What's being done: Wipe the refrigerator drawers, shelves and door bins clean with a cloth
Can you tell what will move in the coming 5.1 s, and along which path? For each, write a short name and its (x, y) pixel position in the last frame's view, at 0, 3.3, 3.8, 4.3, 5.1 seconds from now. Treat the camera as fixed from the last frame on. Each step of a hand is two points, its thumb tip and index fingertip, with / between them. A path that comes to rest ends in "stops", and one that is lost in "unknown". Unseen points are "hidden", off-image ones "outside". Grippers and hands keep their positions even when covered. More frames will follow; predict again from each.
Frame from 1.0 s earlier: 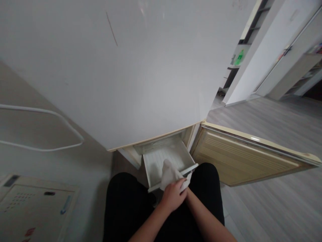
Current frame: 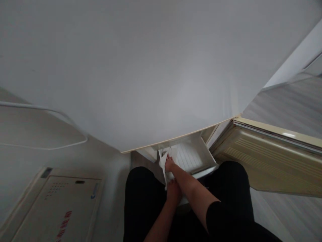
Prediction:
left hand: (179, 187)/(180, 181) (177, 188)/(167, 174) (183, 185)/(181, 173) (183, 192)/(181, 180) (183, 187)/(181, 179)

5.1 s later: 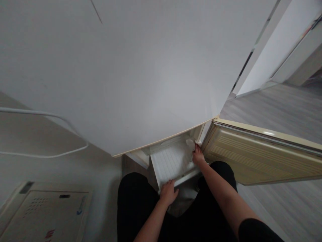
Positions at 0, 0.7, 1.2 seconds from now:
white cleaning cloth: (192, 147) (188, 145) (196, 163)
right hand: (194, 156)/(195, 152) (195, 149)/(190, 142) (204, 162)/(198, 157)

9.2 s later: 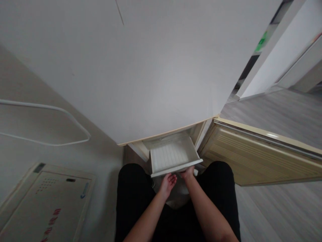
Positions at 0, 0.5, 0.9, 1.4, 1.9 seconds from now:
white cleaning cloth: (191, 168) (188, 166) (186, 168) (187, 162) (181, 167)

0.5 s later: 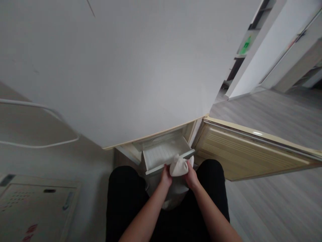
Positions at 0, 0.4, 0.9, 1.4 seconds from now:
white cleaning cloth: (180, 166) (178, 168) (179, 162) (174, 168)
right hand: (186, 161)/(181, 160) (182, 161)/(177, 163) (177, 160)/(172, 164) (177, 160)/(173, 164)

